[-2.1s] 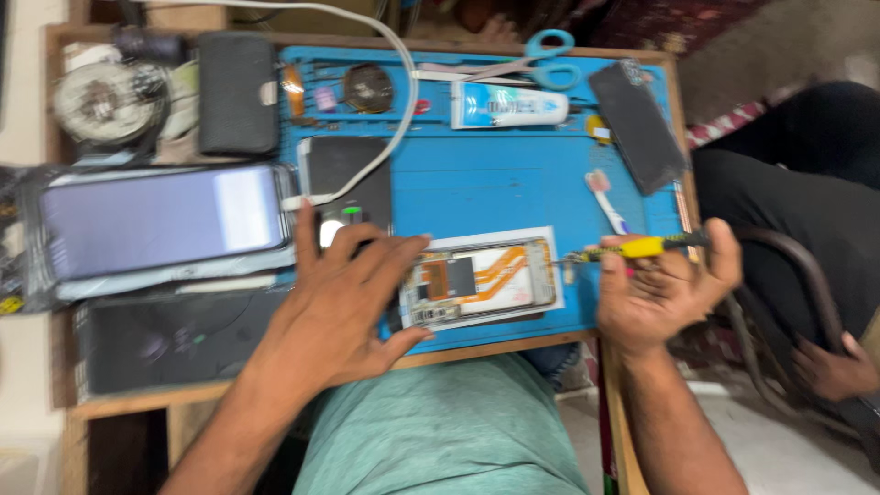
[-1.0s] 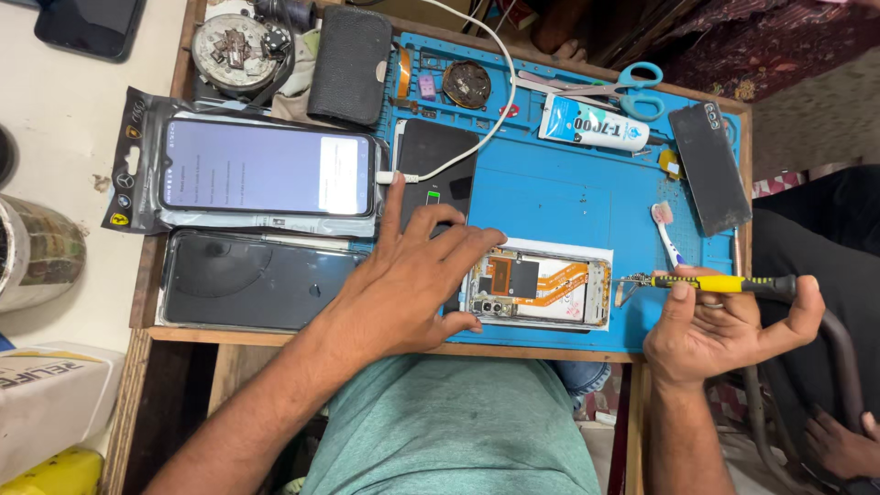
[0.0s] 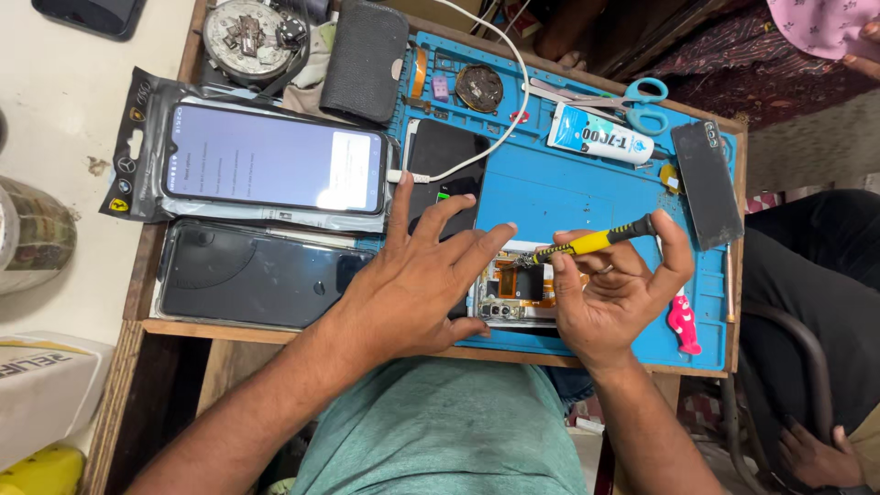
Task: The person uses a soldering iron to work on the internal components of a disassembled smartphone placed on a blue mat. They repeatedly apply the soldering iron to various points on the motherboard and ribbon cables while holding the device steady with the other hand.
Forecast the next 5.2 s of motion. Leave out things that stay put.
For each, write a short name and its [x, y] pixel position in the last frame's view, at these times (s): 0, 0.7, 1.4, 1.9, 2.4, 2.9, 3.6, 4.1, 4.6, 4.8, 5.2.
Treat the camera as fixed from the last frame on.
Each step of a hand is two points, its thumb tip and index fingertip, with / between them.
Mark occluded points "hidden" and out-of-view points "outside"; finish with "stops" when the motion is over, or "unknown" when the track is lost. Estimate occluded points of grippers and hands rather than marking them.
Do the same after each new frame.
yellow and black screwdriver: [590, 243] [686, 285] [716, 319] [699, 326] [691, 335] [684, 338] [693, 322] [685, 309] [690, 300] [690, 284] [679, 275]
left hand: [483, 338]/[505, 225] [481, 339]/[493, 251] [473, 331]/[483, 252] [543, 357]/[575, 252] [580, 335]/[597, 249] [571, 341]/[610, 240] [561, 334]/[597, 242] [555, 341]/[588, 250] stops
right hand: [561, 252]/[652, 222] [653, 287]/[762, 280] [690, 314]/[791, 320] [672, 323]/[770, 330] [661, 330]/[760, 337] [654, 330]/[747, 343] [665, 318]/[764, 329] [657, 304]/[752, 316] [661, 298]/[760, 304] [661, 284]/[759, 285] [651, 277]/[747, 274]

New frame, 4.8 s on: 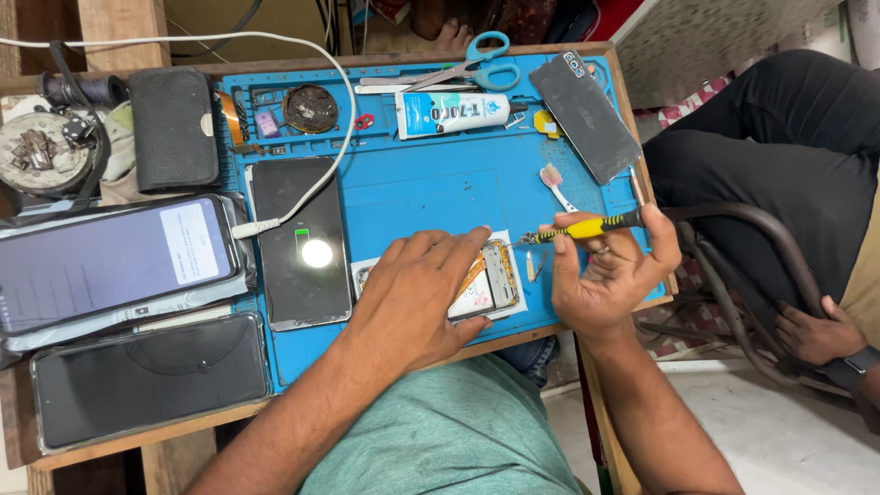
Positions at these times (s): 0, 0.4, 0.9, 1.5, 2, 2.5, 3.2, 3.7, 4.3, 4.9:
yellow and black screwdriver: [584, 228] [574, 222] [570, 223] [543, 217] [542, 209] [533, 210] [540, 205] [537, 211] [534, 212] [529, 218]
left hand: [482, 329]/[481, 229] [484, 328]/[481, 229] [482, 328]/[482, 231] [483, 328]/[485, 251] [481, 328]/[485, 258] stops
right hand: [564, 236]/[641, 209] [554, 231]/[629, 201] [550, 231]/[622, 200] [519, 252]/[574, 206] [527, 240]/[575, 192] [515, 241]/[557, 190] [517, 226]/[564, 179] [518, 232]/[560, 189] [521, 223]/[558, 182] [520, 231]/[548, 198]

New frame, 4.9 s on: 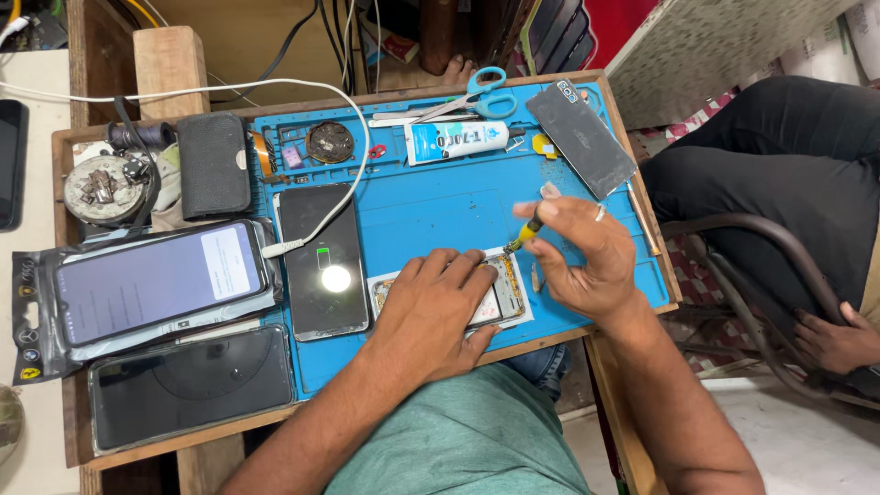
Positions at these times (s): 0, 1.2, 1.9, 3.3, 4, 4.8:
yellow and black screwdriver: [528, 231] [533, 232] [534, 232] [542, 234] [581, 215] [588, 205]
left hand: [490, 337]/[487, 274] [490, 339]/[490, 273] [489, 336]/[488, 272] [489, 334]/[487, 273] [492, 278]/[490, 264] [492, 250]/[492, 239]
right hand: [522, 243]/[544, 212] [531, 242]/[558, 213] [523, 264]/[565, 213] [530, 248]/[578, 213] [569, 225]/[628, 196] [572, 215]/[627, 176]

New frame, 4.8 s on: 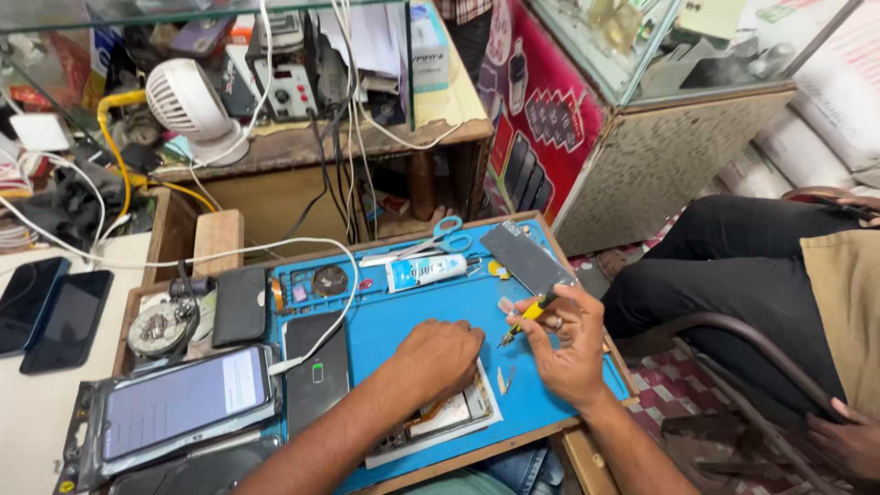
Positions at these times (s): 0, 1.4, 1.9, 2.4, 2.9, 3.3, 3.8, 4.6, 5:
yellow and black screwdriver: [532, 312] [532, 311] [508, 294] [476, 280] [482, 285] [477, 287] [462, 297] [476, 287] [475, 285]
left hand: [467, 360]/[467, 350] [398, 313]/[400, 314] [389, 366]/[381, 347] [419, 430]/[408, 421] [419, 426]/[409, 414] [430, 430]/[418, 419] [445, 451]/[434, 444] [447, 455]/[435, 451] [447, 458]/[435, 451]
right hand: [523, 322]/[555, 286] [526, 321]/[554, 287] [504, 300]/[530, 266] [468, 288]/[490, 255] [474, 292]/[501, 262] [473, 295]/[496, 264] [458, 310]/[481, 278] [476, 294]/[495, 266] [473, 293]/[493, 266]

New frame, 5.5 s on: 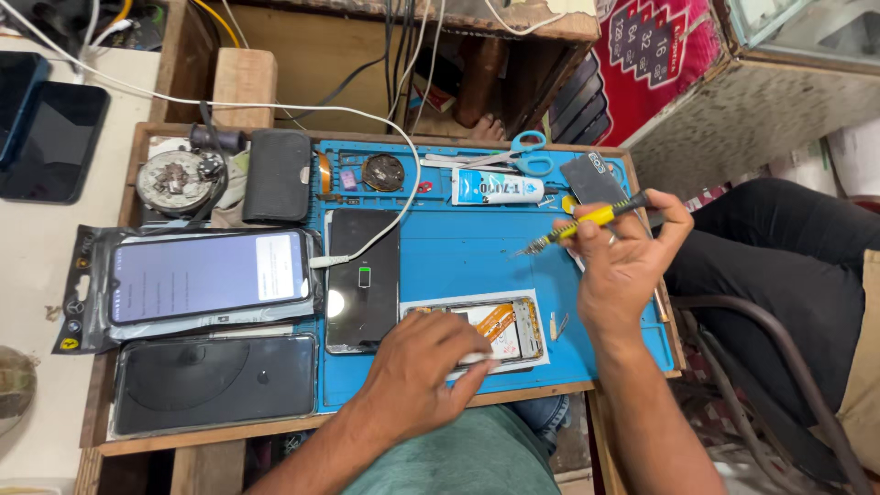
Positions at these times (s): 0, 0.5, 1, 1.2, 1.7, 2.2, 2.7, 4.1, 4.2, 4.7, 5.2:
yellow and black screwdriver: [594, 219] [556, 246] [561, 254] [593, 259] [568, 263] [576, 274] [567, 311] [601, 296] [600, 295] [599, 261] [601, 255]
left hand: [491, 365]/[483, 350] [493, 307]/[489, 288] [483, 304]/[477, 294] [484, 303]/[475, 294] [512, 298]/[517, 289] [498, 320]/[500, 305] [500, 319]/[499, 302] [481, 299]/[491, 297] [481, 298]/[490, 297] [493, 299]/[499, 293] [498, 300]/[503, 295]
right hand: [586, 223]/[642, 196] [556, 240]/[584, 218] [566, 248]/[607, 220] [582, 256]/[642, 238] [560, 274]/[611, 237] [560, 279]/[622, 258] [543, 310]/[620, 316] [577, 294]/[663, 295] [579, 293]/[663, 293] [586, 262]/[647, 251] [595, 256]/[654, 233]

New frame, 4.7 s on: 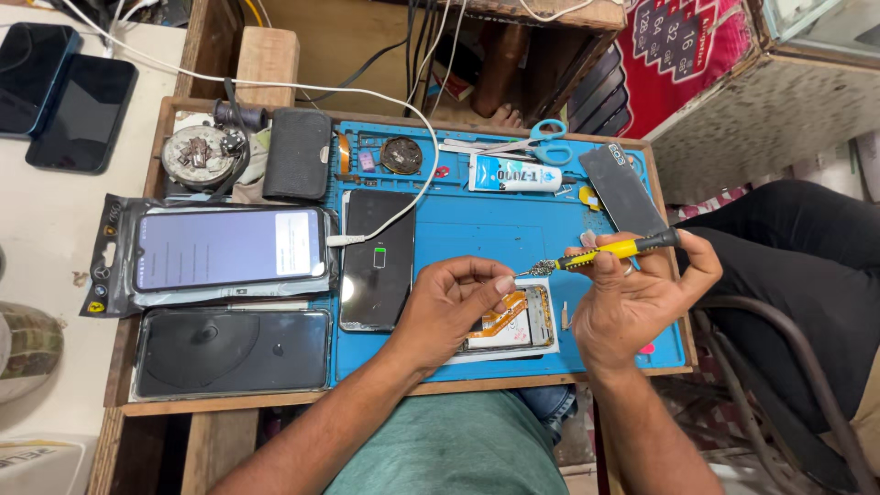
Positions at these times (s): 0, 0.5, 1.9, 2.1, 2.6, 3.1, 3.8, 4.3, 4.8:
yellow and black screwdriver: [616, 250] [618, 245] [618, 258] [617, 271] [609, 263] [601, 251] [638, 281] [638, 294] [616, 297]
left hand: [507, 285]/[512, 280] [511, 287]/[516, 282] [508, 293]/[511, 283] [508, 291]/[509, 281] [508, 288]/[508, 278] [517, 282]/[512, 270] [503, 316]/[499, 305] [507, 320]/[503, 305] [492, 336]/[488, 324]
right hand: [603, 251]/[666, 243] [612, 246]/[673, 225] [604, 258]/[669, 247] [600, 267]/[681, 264] [594, 260]/[676, 254] [586, 248]/[660, 234] [626, 284]/[702, 276] [621, 297]/[691, 287] [596, 299]/[670, 300]

